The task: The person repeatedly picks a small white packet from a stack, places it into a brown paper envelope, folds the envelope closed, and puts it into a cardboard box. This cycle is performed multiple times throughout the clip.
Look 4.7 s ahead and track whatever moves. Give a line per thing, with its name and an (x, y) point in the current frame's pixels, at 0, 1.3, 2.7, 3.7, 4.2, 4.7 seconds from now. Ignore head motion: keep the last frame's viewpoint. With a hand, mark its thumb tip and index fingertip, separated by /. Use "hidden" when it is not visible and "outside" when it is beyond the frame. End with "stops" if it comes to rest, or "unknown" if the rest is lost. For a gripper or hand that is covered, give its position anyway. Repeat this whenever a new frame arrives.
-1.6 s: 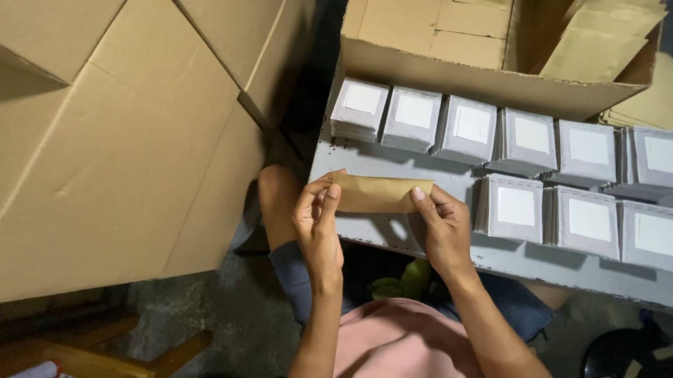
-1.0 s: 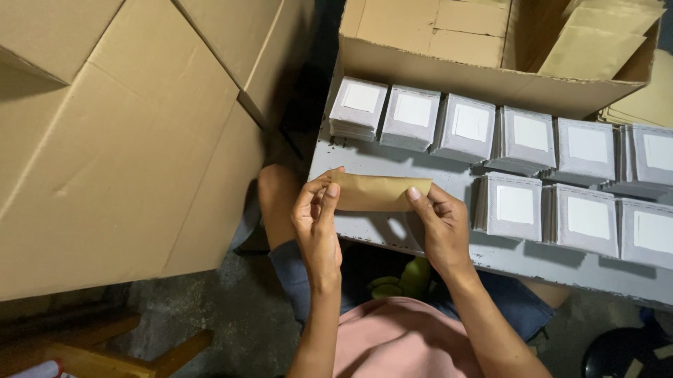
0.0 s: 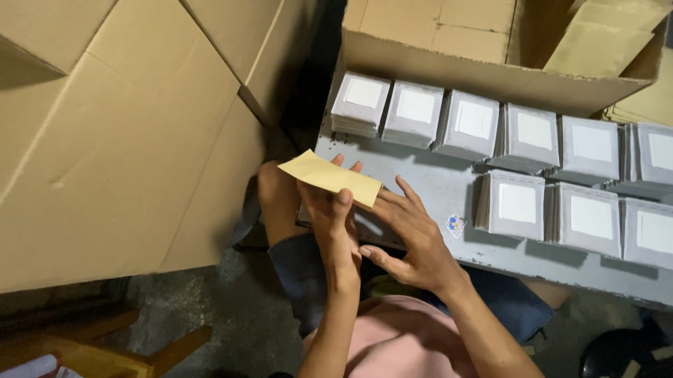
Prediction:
brown paper envelope: (330, 178) (340, 183) (338, 180) (324, 162) (337, 164) (342, 169)
small white packet: (516, 206) (516, 206) (521, 225) (395, 186) (392, 187) (401, 193)
left hand: (351, 192)/(303, 162) (370, 200)/(309, 168) (358, 199)/(310, 164) (338, 161)/(281, 148) (363, 168)/(285, 145) (370, 173)/(294, 152)
right hand: (360, 245)/(362, 198) (435, 239)/(438, 228) (524, 239)/(545, 233) (386, 190)/(391, 183) (388, 189)/(392, 181) (392, 193)/(394, 183)

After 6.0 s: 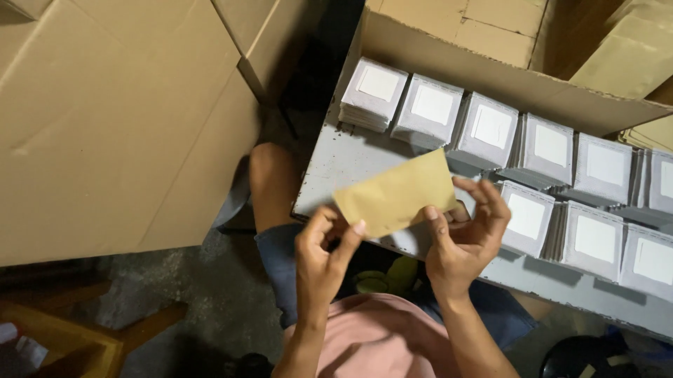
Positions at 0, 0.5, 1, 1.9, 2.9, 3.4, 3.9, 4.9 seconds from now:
brown paper envelope: (396, 194) (405, 208) (369, 219) (373, 188) (599, 211) outside outside outside
left hand: (364, 224)/(356, 225) (383, 248)/(397, 268) (342, 214)/(344, 214) (357, 181)/(354, 176) (595, 204)/(595, 189) outside outside outside
right hand: (433, 204)/(489, 179) (418, 215)/(415, 193) (395, 243)/(394, 220) (415, 244)/(406, 242) outside outside outside outside

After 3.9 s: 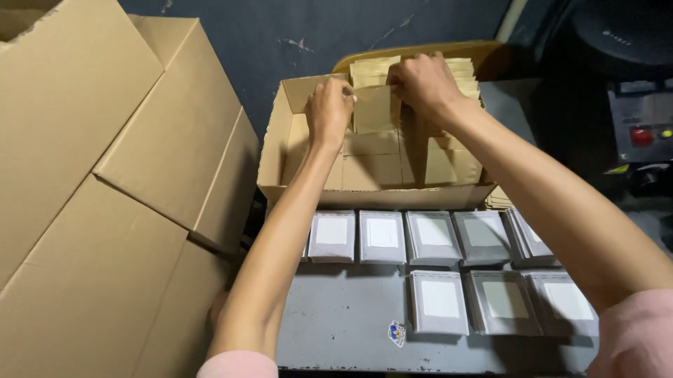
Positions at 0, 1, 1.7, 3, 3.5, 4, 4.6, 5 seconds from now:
brown paper envelope: (375, 109) (373, 105) (365, 122) stops
brown paper envelope: (513, 180) (513, 180) (513, 180) (506, 221) (327, 310) (310, 315) (308, 316) (306, 321)
left hand: (348, 100)/(351, 96) (345, 104)/(346, 79) (357, 153)/(354, 120) (349, 336)/(340, 308) (296, 324)/(285, 348) (274, 321)/(277, 340) (271, 321)/(272, 334) (267, 321)/(271, 331)
right hand: (402, 88)/(395, 81) (396, 79)/(395, 72) (516, 102)/(519, 84) (504, 272)/(502, 248) (359, 327)/(357, 326) (346, 314)/(336, 314) (335, 323)/(342, 302) (327, 327)/(335, 305)

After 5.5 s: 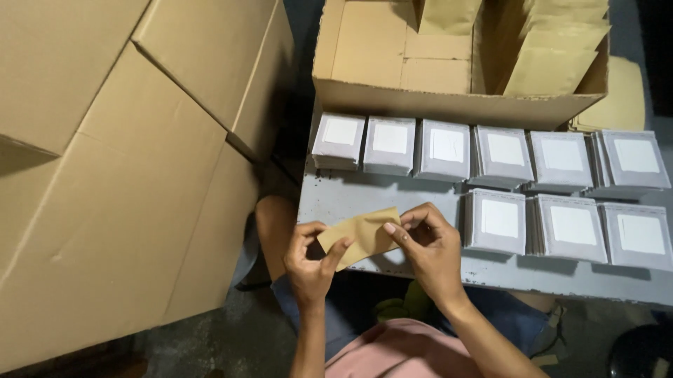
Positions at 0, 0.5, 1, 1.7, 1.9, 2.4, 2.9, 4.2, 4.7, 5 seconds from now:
brown paper envelope: (360, 237) (353, 236) (364, 237) (380, 212) (374, 215) (365, 218) (371, 223) (364, 232) stops
left hand: (356, 239)/(331, 232) (360, 240)/(344, 232) (338, 236)/(347, 235) (342, 236)/(328, 217) (332, 233)/(319, 214) (329, 231)/(320, 213) (342, 231)/(340, 222) (329, 236)/(328, 230) (325, 233)/(325, 227) (325, 232)/(325, 224)
right hand: (384, 226)/(395, 227) (387, 243)/(379, 235) (400, 233)/(389, 245) (403, 231)/(401, 210) (408, 228)/(409, 217) (402, 230)/(401, 220) (395, 240)/(389, 215) (389, 241)/(378, 241) (385, 245)/(378, 246) (384, 246)/(377, 246)

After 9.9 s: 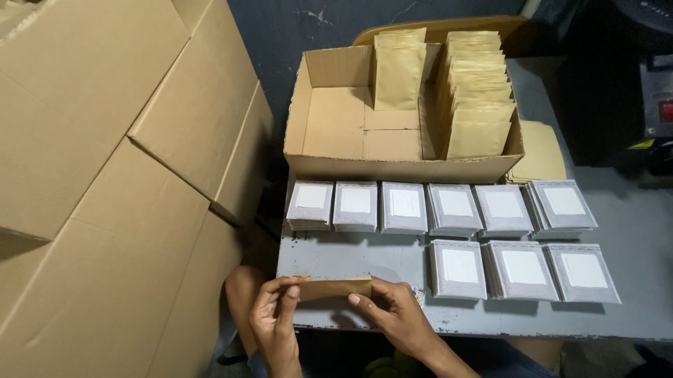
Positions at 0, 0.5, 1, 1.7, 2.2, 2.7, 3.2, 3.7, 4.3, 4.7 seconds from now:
right hand: (351, 299)/(347, 303) (351, 300)/(346, 300) (352, 301)/(347, 303) (352, 301)/(347, 303) (350, 301)/(347, 305) (351, 304)/(344, 300) (357, 305)/(349, 292) (359, 301)/(354, 282) (354, 302)/(362, 316) (352, 304)/(349, 301)

